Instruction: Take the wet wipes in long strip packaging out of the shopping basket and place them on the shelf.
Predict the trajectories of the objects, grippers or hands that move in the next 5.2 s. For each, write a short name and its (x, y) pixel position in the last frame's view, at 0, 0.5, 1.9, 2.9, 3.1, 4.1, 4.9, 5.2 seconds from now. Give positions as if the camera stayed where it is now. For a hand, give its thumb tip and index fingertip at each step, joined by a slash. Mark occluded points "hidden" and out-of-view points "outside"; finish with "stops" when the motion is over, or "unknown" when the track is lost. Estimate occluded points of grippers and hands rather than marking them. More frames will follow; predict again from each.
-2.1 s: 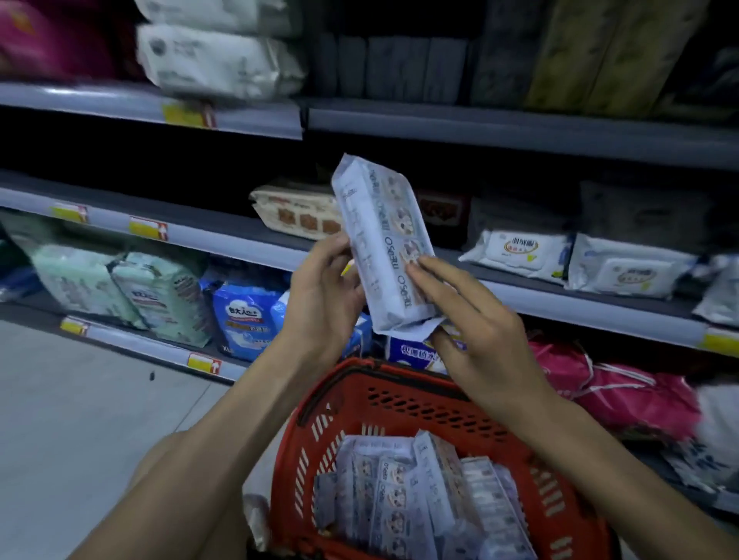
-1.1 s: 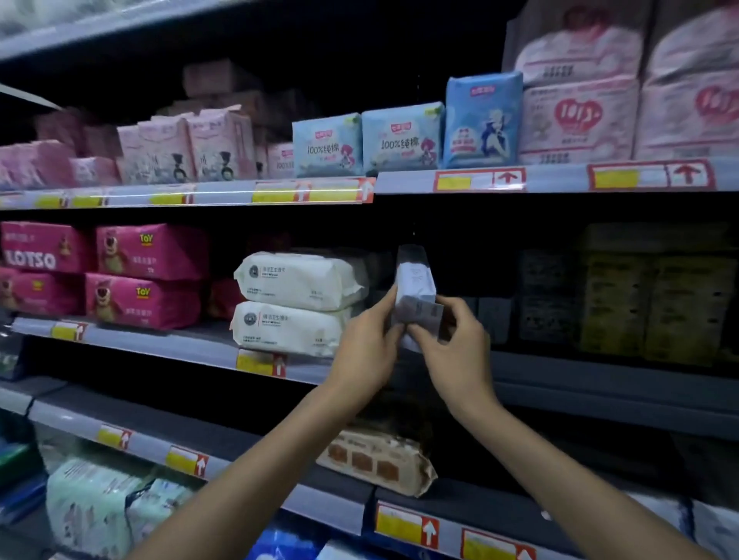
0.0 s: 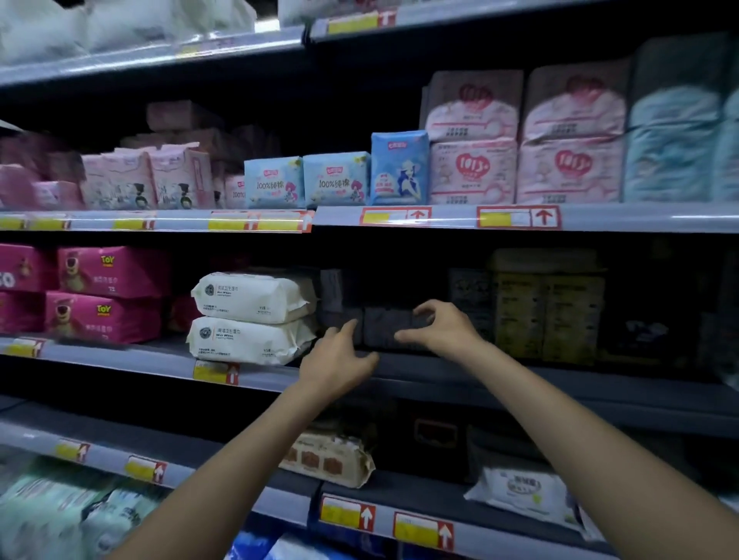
long pale wet wipes pack: hidden hidden outside outside outside outside (436, 559) (429, 424)
left hand: (379, 352)/(356, 318) (455, 482)/(430, 400) outside outside outside outside outside/(399, 521) (429, 503)/(401, 398)
right hand: (392, 333)/(413, 312) (483, 486)/(500, 393) outside outside outside outside outside (433, 507)/(444, 439)

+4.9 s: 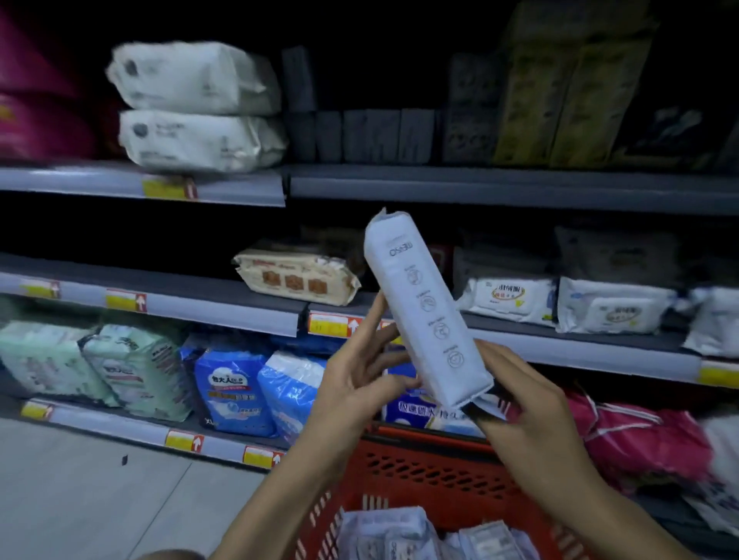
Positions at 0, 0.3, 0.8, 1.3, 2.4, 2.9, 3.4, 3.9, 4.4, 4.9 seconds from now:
long pale wet wipes pack: (425, 309) (425, 155) (349, 56) (327, 76) (326, 83) (326, 83) hidden hidden hidden hidden
left hand: (410, 374)/(385, 295) (418, 266)/(387, 158) (341, 138)/(351, 69) (321, 114)/(321, 119) (394, 199)/(367, 114) (460, 393)/(442, 300) outside/(450, 517) outside outside (458, 546)/(445, 553)
right hand: (455, 399)/(452, 336) (424, 257)/(441, 182) (352, 116)/(362, 51) (347, 105)/(347, 91) (411, 190)/(429, 85) (513, 434)/(513, 308) outside/(495, 523) outside outside/(483, 556) outside/(478, 517)

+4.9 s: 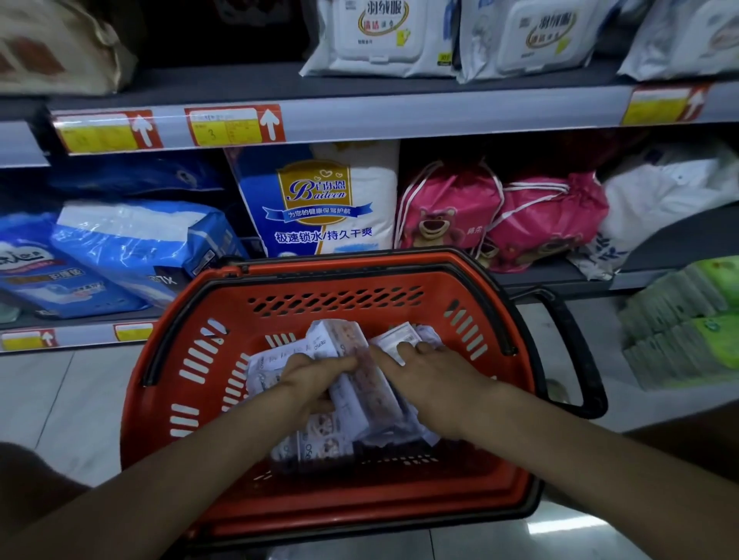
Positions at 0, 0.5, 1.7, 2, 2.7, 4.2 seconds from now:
long pale wet wipes pack: (356, 379) (352, 339) (386, 281) (390, 268) (255, 264) hidden
left hand: (357, 364)/(346, 372) (356, 330)/(361, 331) (299, 268)/(291, 300) (307, 271)/(302, 299) (243, 226)/(292, 232) unknown
right hand: (417, 403)/(372, 335) (403, 372)/(360, 307) (448, 262)/(439, 257) (444, 253)/(443, 245) (375, 304)/(304, 274) unknown

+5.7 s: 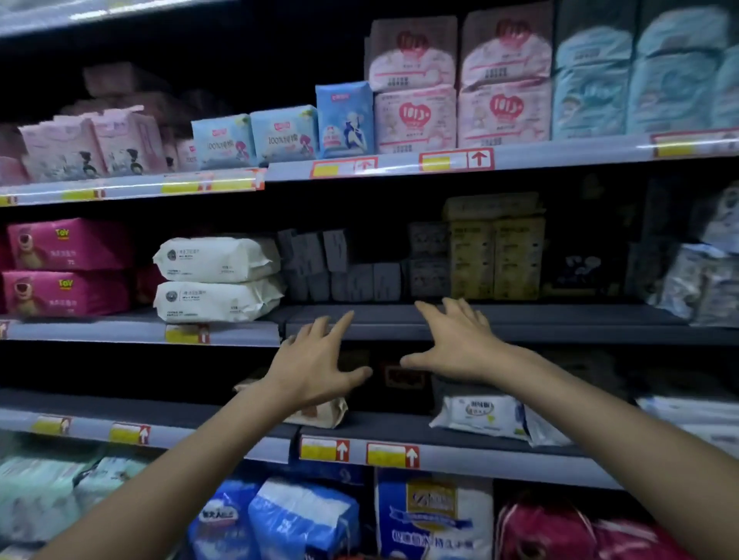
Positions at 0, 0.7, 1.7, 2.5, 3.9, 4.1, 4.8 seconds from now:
long pale wet wipes pack: outside outside outside outside outside outside (439, 447)
left hand: (371, 365)/(351, 305) outside/(443, 557) outside outside (412, 553)/(412, 552) (420, 557)/(400, 522) (414, 469)/(402, 418)
right hand: (396, 357)/(419, 297) outside outside outside outside outside (463, 542)/(458, 472)

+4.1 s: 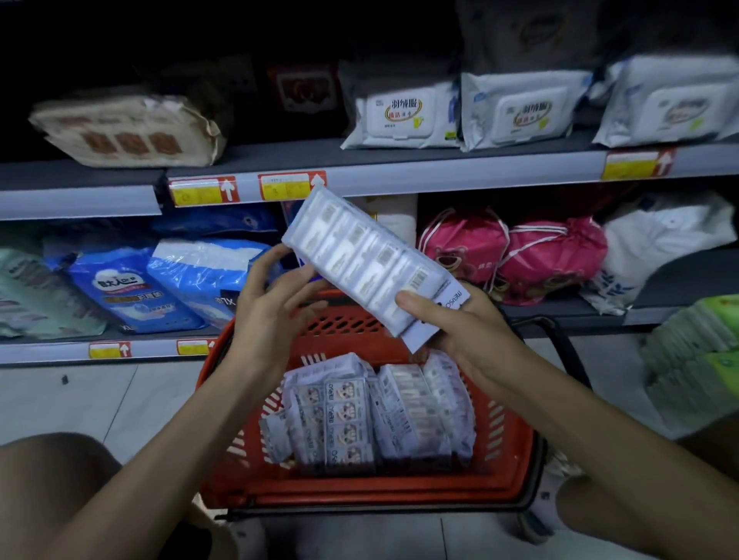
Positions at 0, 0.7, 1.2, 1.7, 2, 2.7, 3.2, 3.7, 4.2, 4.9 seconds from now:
long pale wet wipes pack: (372, 263) (291, 77) outside outside outside stops
left hand: (316, 268)/(297, 243) (269, 144)/(240, 65) outside outside outside outside outside (390, 244)/(371, 169) (384, 387)/(376, 336) (380, 429)/(332, 374)
right hand: (404, 302)/(397, 270) (338, 220)/(332, 124) outside outside outside outside outside (415, 250)/(438, 122) (432, 373)/(434, 312) (434, 439)/(425, 417)

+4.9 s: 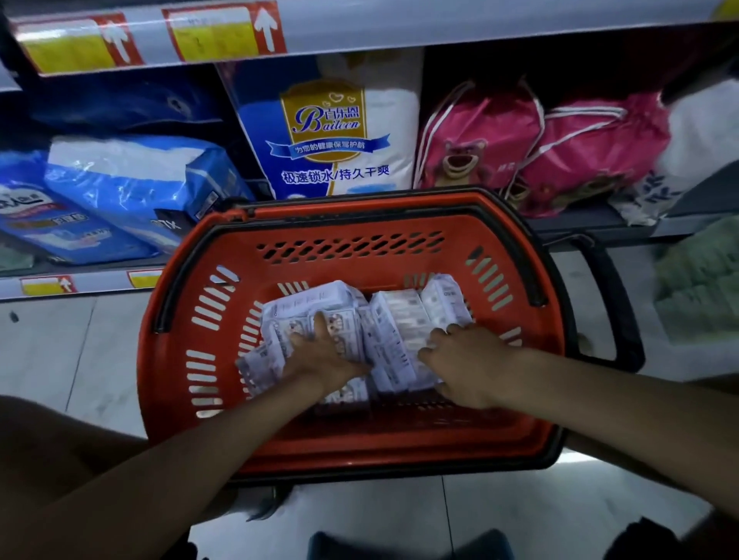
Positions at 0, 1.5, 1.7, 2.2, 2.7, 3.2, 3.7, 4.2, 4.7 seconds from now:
long pale wet wipes pack: (338, 352) (367, 236) (360, 212) (397, 186) (373, 177) (266, 111) hidden hidden hidden
left hand: (375, 367)/(317, 308) (399, 280)/(377, 244) (394, 250)/(372, 221) (376, 233)/(346, 190) (360, 191)/(350, 179) (251, 102)/(243, 106) (262, 171)/outside unknown
right hand: (438, 379)/(426, 353) (365, 311)/(380, 266) (370, 268)/(385, 233) (428, 205)/(412, 174) (411, 180)/(418, 103) (395, 213)/(328, 85) outside unknown

